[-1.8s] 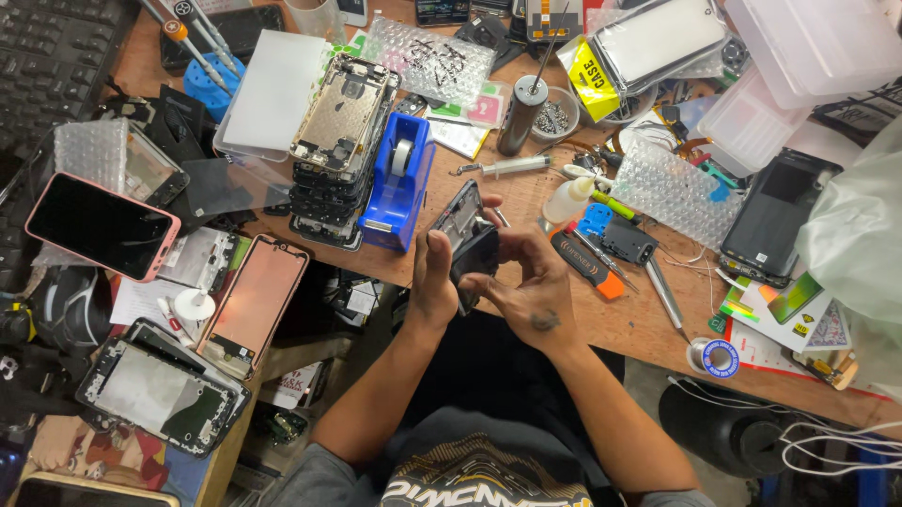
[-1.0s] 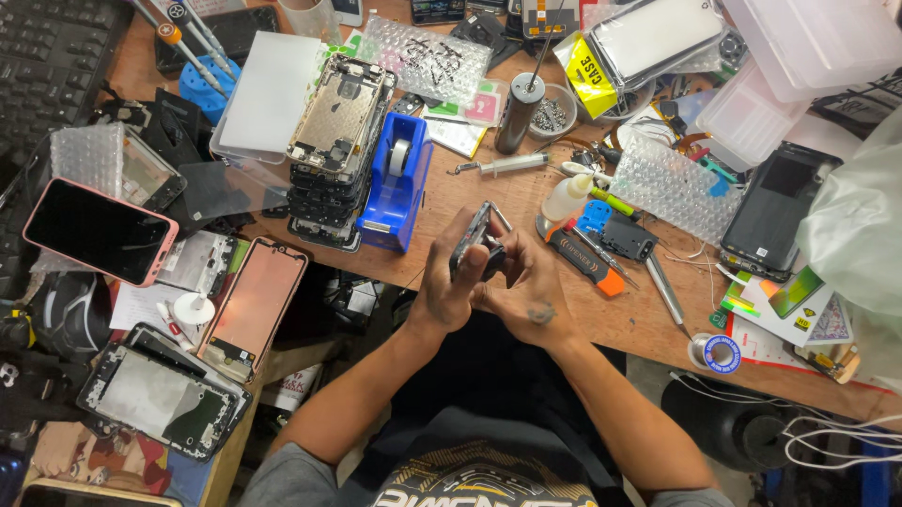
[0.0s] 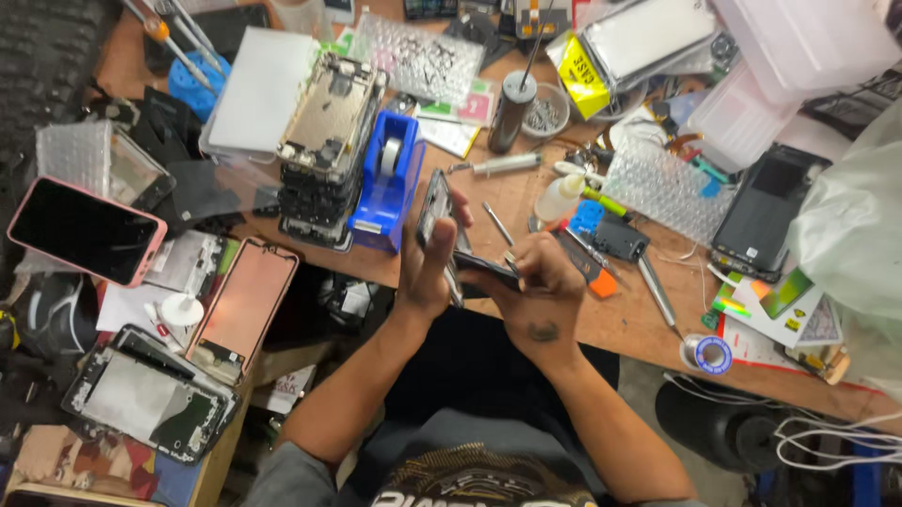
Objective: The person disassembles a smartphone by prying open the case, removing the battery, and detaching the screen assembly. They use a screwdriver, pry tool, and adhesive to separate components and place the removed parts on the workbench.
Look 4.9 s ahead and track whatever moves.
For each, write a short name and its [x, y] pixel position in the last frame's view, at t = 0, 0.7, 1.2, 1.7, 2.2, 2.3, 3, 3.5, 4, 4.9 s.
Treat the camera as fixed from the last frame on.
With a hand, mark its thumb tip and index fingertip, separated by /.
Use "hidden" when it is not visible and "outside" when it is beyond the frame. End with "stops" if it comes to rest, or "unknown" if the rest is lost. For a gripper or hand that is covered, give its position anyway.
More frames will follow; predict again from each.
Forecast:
smartphone frame with black screen: [438, 232] [372, 243] [368, 257] [465, 260] [491, 263] [493, 264] [456, 235] [453, 234] [475, 248] [474, 270]
black phone battery: [488, 270] [405, 357] hidden hidden hidden hidden hidden hidden hidden hidden
black flex ribbon cable: hidden [371, 269] [365, 281] [455, 281] [478, 283] [479, 283] [451, 258] [452, 257] [466, 263] [606, 262]
left hand: [442, 225]/[463, 196] [278, 216]/[391, 173] [261, 213]/[398, 189] [393, 196]/[499, 202] [442, 200]/[519, 214] [449, 202]/[516, 208] [373, 178]/[474, 174] [369, 177]/[463, 171] [412, 185]/[491, 186] [422, 202]/[499, 220]
right hand: [467, 276]/[517, 277] [415, 356]/[415, 343] [403, 359]/[394, 334] [525, 268]/[526, 243] [518, 243]/[517, 237] [522, 242]/[519, 236] [521, 283]/[547, 251] [485, 309]/[488, 285] [496, 289]/[502, 289] [614, 284]/[620, 279]

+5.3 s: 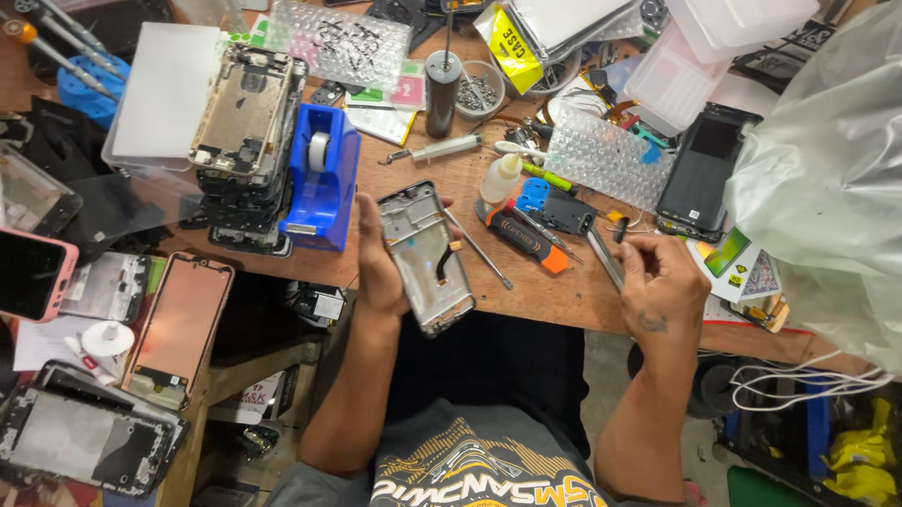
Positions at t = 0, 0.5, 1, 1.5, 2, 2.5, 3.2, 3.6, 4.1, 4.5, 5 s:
smartphone frame with black screen: [424, 258] [425, 253] [390, 245] [399, 264] [391, 259] [394, 262] [397, 233] [411, 231] [422, 259] stops
black and orange opener pry tool: [527, 238] [527, 238] [527, 238] [499, 242] [513, 250] [506, 302] [468, 312] [499, 286] [531, 275] stops
left hand: [356, 194]/[444, 200] [352, 201]/[438, 196] [325, 207]/[397, 196] [317, 215]/[421, 200] [303, 220]/[410, 195] [348, 215]/[382, 206] [445, 247]/[365, 191] [431, 267]/[376, 186] [432, 300]/[420, 220] [440, 299]/[422, 218] [440, 297]/[424, 220]
right hand: [627, 244]/[631, 239] [616, 237]/[631, 218] [501, 257]/[502, 242] [500, 256]/[509, 222] [515, 258]/[527, 232] [519, 296]/[495, 252] [433, 305]/[452, 277] [476, 285]/[479, 258] [505, 268]/[502, 243] [509, 253]/[498, 243] [498, 256]/[494, 243]

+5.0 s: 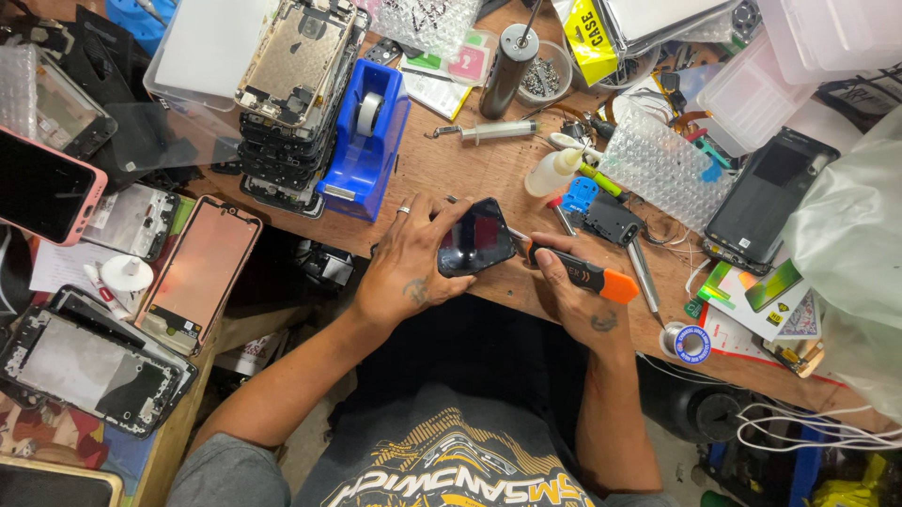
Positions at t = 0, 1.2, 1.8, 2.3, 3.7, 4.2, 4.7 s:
smartphone frame with black screen: [459, 241] [456, 245] [466, 251] [470, 257] [457, 244] [455, 235] [440, 239]
black and orange opener pry tool: [579, 272] [591, 254] [617, 246] [629, 244] [589, 236] [569, 243] [569, 243]
small squeeze bottle with yellow nozzle: [551, 173] [551, 173] [551, 173] [551, 173] [551, 173] [551, 173] [591, 179]
left hand: [471, 283]/[469, 200] [463, 280]/[471, 204] [470, 288]/[484, 206] [477, 294]/[490, 211] [469, 285]/[475, 201] [466, 280]/[465, 182] [432, 229]/[426, 177]
right hand: [540, 251]/[535, 236] [533, 245]/[535, 237] [552, 249]/[549, 243] [555, 255]/[555, 248] [604, 238]/[592, 213] [578, 220]/[639, 170] [561, 193]/[596, 150]

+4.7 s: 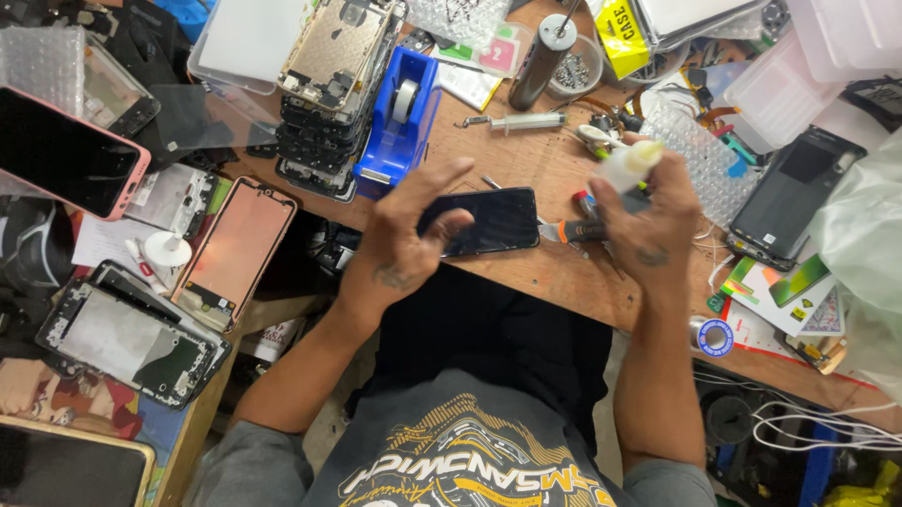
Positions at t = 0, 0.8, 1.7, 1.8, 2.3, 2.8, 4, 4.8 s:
smartphone frame with black screen: [476, 223] [476, 223] [479, 222] [479, 221] [480, 220] [482, 221] [487, 224] [502, 223]
small squeeze bottle with yellow nozzle: [626, 169] [625, 290] [611, 293] [611, 293] [611, 301] [606, 305] [579, 154] [571, 148]
left hand: [468, 213]/[466, 161] [511, 266]/[512, 192] [510, 262]/[512, 192] [512, 262]/[513, 191] [510, 258]/[511, 189] [503, 263]/[511, 185] [499, 269]/[507, 181] [514, 260]/[520, 179]
right hand: [592, 185]/[628, 143] [603, 298]/[630, 267] [588, 299]/[611, 271] [589, 301]/[611, 273] [589, 306]/[612, 279] [584, 313]/[605, 285] [555, 169]/[587, 132] [620, 279]/[596, 253]

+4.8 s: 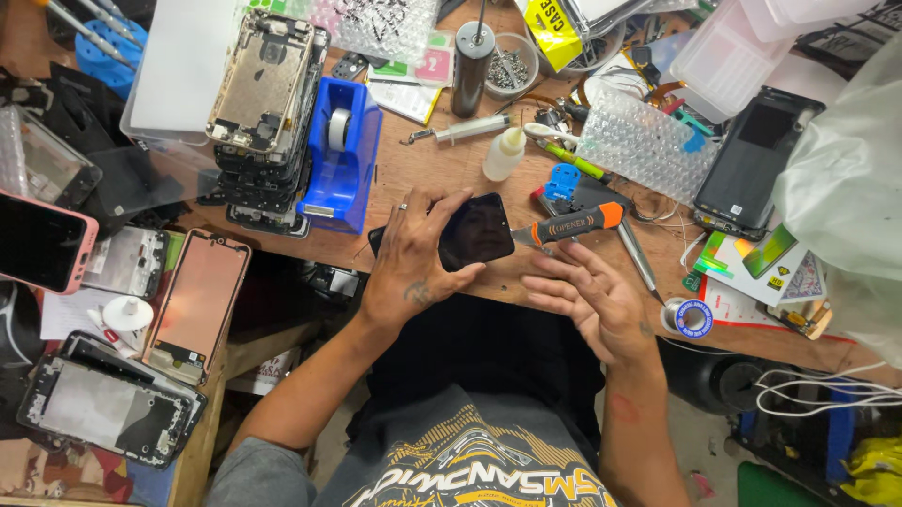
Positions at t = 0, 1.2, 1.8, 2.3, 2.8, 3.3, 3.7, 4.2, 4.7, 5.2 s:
black and orange opener pry tool: [574, 224] [628, 236] [634, 265] [621, 265] [580, 281] [630, 220] [630, 233] [627, 224] [619, 215] [620, 221]
left hand: [476, 270]/[467, 189] [501, 281]/[483, 195] [499, 276]/[466, 190] [488, 275]/[464, 192] [484, 264]/[461, 186] [493, 273]/[471, 194] [494, 269]/[469, 190] [494, 275]/[480, 196] [493, 265]/[477, 189] [488, 261]/[472, 185]
right hand: [587, 275]/[562, 250] [565, 250]/[576, 230] [554, 253]/[577, 234] [544, 251]/[565, 234] [521, 248]/[548, 243] [552, 237]/[565, 223] [548, 235]/[565, 226] [548, 242]/[564, 232] [529, 238]/[553, 227] [527, 233]/[554, 228]

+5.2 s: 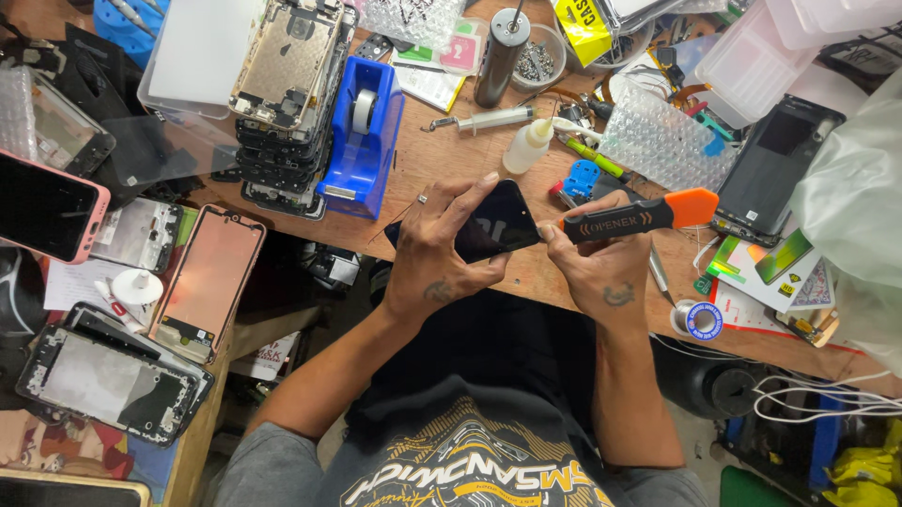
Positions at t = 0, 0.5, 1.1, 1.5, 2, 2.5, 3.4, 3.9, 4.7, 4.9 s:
smartphone frame with black screen: [479, 223] [488, 215] [475, 216] [470, 212] [462, 218] [455, 220] [468, 244] [471, 241] [455, 234] [455, 235]
black and orange opener pry tool: [634, 218] [644, 237] [633, 223] [628, 209] [620, 197] [608, 209] [608, 257] [565, 336] [532, 316] [568, 272]
left hand: [503, 252]/[494, 173] [519, 241]/[485, 161] [514, 235]/[447, 167] [514, 228]/[437, 168] [514, 230]/[418, 171] [498, 244]/[472, 205] [496, 256]/[476, 227] [500, 265]/[478, 235] [493, 248]/[444, 169] [490, 251]/[442, 178]
right hand: [544, 225]/[571, 222] [567, 222]/[594, 224] [546, 214]/[575, 207] [540, 207]/[566, 200] [532, 201]/[558, 194] [518, 221]/[544, 214] [514, 247]/[544, 235] [496, 271]/[519, 269] [480, 260]/[497, 250] [493, 254]/[514, 240]

